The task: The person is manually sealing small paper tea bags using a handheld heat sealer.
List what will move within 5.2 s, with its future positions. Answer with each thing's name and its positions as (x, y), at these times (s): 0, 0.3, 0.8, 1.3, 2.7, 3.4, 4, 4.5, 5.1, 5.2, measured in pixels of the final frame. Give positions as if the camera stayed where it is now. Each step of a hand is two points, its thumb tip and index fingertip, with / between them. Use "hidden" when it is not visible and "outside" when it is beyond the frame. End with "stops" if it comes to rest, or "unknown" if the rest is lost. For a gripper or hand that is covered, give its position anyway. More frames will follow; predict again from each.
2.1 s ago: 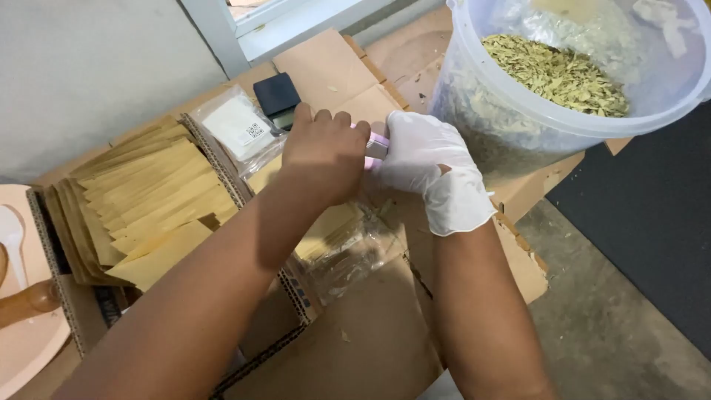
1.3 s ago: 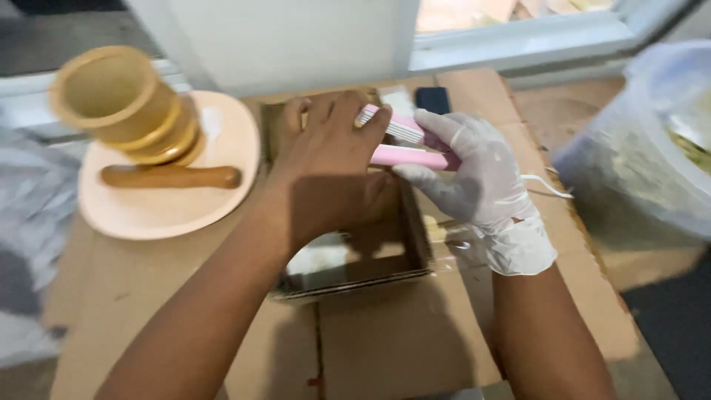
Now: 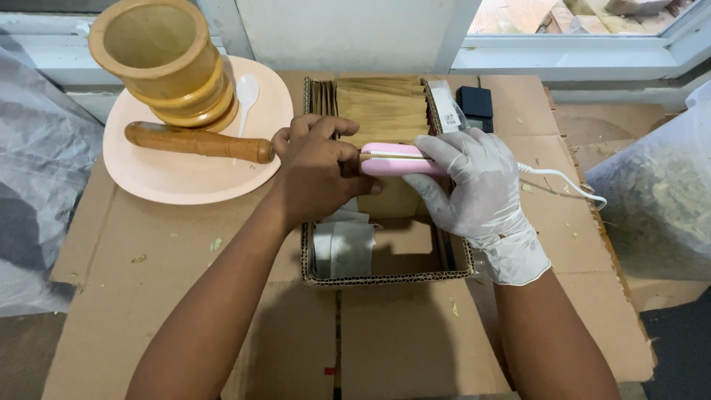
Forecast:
left hand: (380, 183)/(359, 181) (381, 183)/(362, 176) (400, 182)/(382, 162) (388, 187)/(375, 166) (389, 188)/(372, 166) (385, 189)/(370, 165) (392, 161)/(371, 166) (393, 166)/(372, 168) (393, 178)/(381, 157) (393, 177)/(381, 159)

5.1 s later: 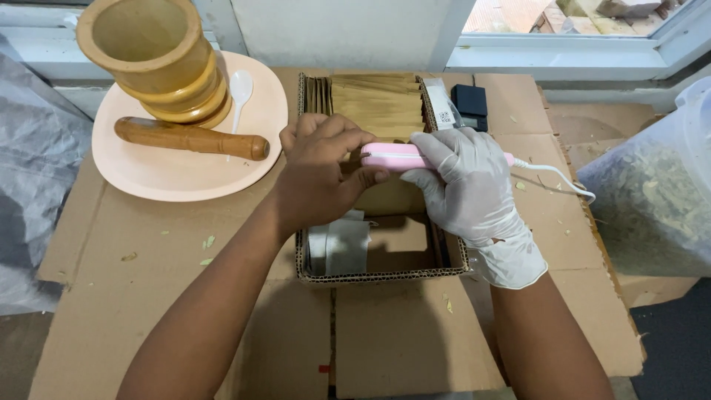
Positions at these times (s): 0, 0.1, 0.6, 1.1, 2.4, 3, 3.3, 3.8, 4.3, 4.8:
pink handheld heat sealer: (430, 158) (429, 157) (430, 162) (430, 164) (432, 163) (437, 160) (437, 159) (442, 148) (462, 151) (529, 155)
brown paper pouch: (390, 188) (389, 187) (388, 189) (389, 189) (391, 188) (394, 186) (394, 185) (391, 182) (417, 176) (417, 176)
left hand: (390, 174)/(378, 153) (389, 172)/(378, 155) (390, 171)/(374, 163) (383, 179)/(374, 160) (384, 182)/(376, 143) (387, 177)/(368, 162) (385, 179)/(361, 178) (381, 179)/(345, 180) (406, 166)/(401, 115) (497, 131)/(503, 101)
right hand: (404, 169)/(413, 138) (402, 169)/(409, 140) (402, 164)/(411, 153) (400, 158)/(419, 166) (405, 158)/(422, 165) (409, 159)/(424, 154) (409, 159)/(421, 146) (424, 163)/(443, 118) (440, 165)/(459, 115) (509, 172)/(536, 123)

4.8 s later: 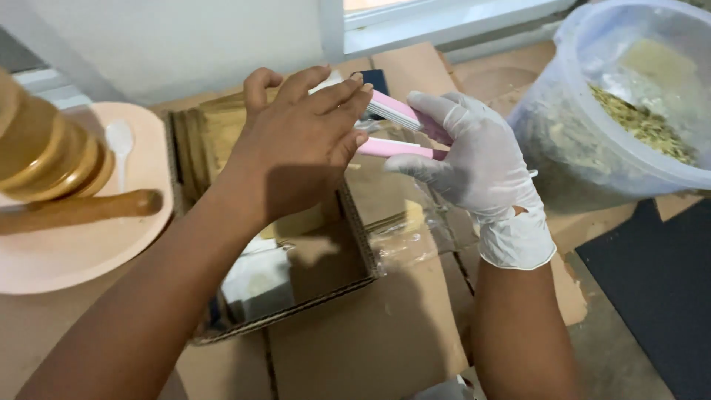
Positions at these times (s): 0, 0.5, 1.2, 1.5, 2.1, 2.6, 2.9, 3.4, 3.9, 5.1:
pink handheld heat sealer: (422, 136) (458, 153) (441, 148) (470, 167) stops
brown paper pouch: (300, 220) (300, 220) (300, 220) (300, 220) (300, 220) (261, 205) (255, 214) (250, 216) (257, 220) (251, 223)
left hand: (358, 130)/(366, 93) (430, 151)/(412, 135) (400, 141)/(402, 144) (341, 154)/(332, 126) (256, 215)/(231, 172) (269, 217)/(251, 222) (247, 213)/(243, 220) (236, 206)/(232, 209) (239, 221)/(249, 205) (256, 232)/(243, 195)
right hand: (387, 168)/(408, 106) (443, 167)/(463, 147) (435, 128)/(437, 103) (369, 135)/(368, 116) (278, 193)/(269, 157) (288, 191)/(289, 146) (293, 202)/(281, 158) (292, 198)/(271, 157) (303, 210)/(286, 180) (315, 211)/(316, 186)

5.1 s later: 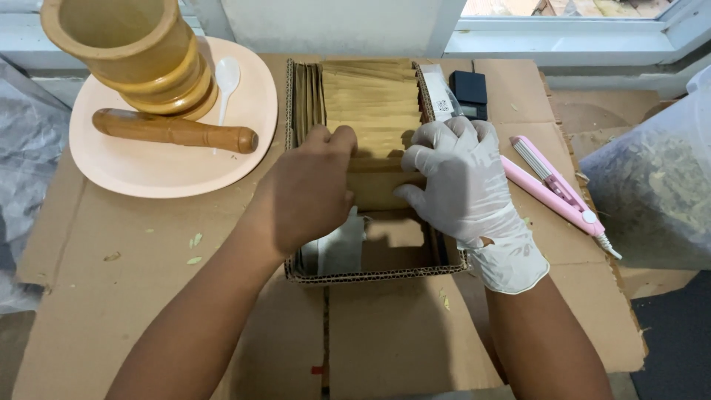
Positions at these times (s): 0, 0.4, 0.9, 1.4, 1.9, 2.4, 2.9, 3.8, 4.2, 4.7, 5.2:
pink handheld heat sealer: (552, 189) (552, 189) (552, 189) (552, 189) (552, 189) (552, 189) (552, 189) (552, 189) (552, 189) (540, 173) (521, 191)
small white tea bag: (337, 205) (337, 205) (337, 205) (337, 205) (350, 200) (375, 200) (393, 196) (394, 191) (394, 191) hidden hidden
left hand: (346, 196)/(346, 157) (293, 180)/(319, 177) (281, 182)/(292, 188) (284, 191)/(296, 199) (296, 192)/(316, 207) (358, 177)/(375, 187) (371, 185)/(370, 186) (399, 195)/(401, 167) (447, 184)/(432, 183) (564, 204)/(521, 146) (599, 231)/(547, 163)
right hand: (401, 191)/(413, 167) (386, 186)/(406, 163) (381, 207)/(373, 201) (372, 224)/(362, 215) (385, 199)/(376, 195) (387, 194)/(391, 155) (418, 180)/(405, 155) (470, 181)/(469, 153) (487, 165)/(494, 148) (519, 160)/(542, 143) (534, 193)/(559, 167)

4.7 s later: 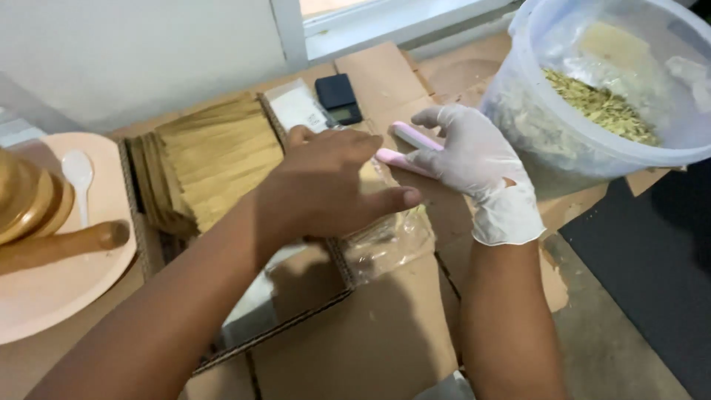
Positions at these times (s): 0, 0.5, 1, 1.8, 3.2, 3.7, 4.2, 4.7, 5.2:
pink handheld heat sealer: (428, 154) (441, 164) (429, 130) (266, 214) (271, 202) (270, 211) (272, 212) (260, 224) (258, 224)
small white tea bag: hidden hidden hidden (285, 237) (275, 231) (267, 229) (274, 218) (279, 231) (273, 233)
left hand: (419, 197)/(380, 145) (477, 203)/(427, 145) (399, 213)/(402, 114) (249, 247)/(226, 226) (229, 226)/(228, 237) (220, 222)/(219, 234) (248, 234)/(227, 216) (239, 229)/(229, 244) (237, 233)/(234, 238)
right hand: (384, 158)/(409, 130) (428, 176)/(447, 140) (408, 151)/(414, 120) (277, 227)/(266, 185) (273, 211)/(269, 170) (269, 219)/(271, 184) (273, 215)/(276, 189) (264, 235)/(259, 191) (260, 235)/(260, 195)

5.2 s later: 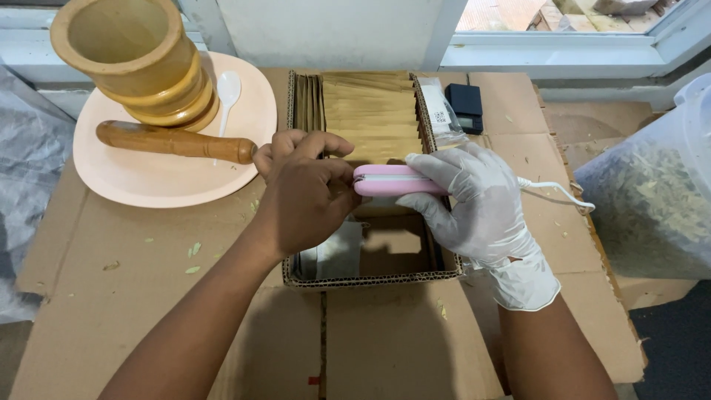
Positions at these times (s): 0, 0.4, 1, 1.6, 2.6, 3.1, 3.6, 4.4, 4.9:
pink handheld heat sealer: (428, 181) (425, 180) (416, 175) stops
left hand: (362, 189)/(355, 193) (362, 192)/(362, 184) (379, 197)/(364, 169) (373, 186)/(360, 169) (373, 193)/(359, 175) stops
right hand: (399, 196)/(413, 160) (397, 192)/(408, 157) (386, 184)/(398, 153) (385, 182)/(409, 156) (384, 185)/(408, 163) stops

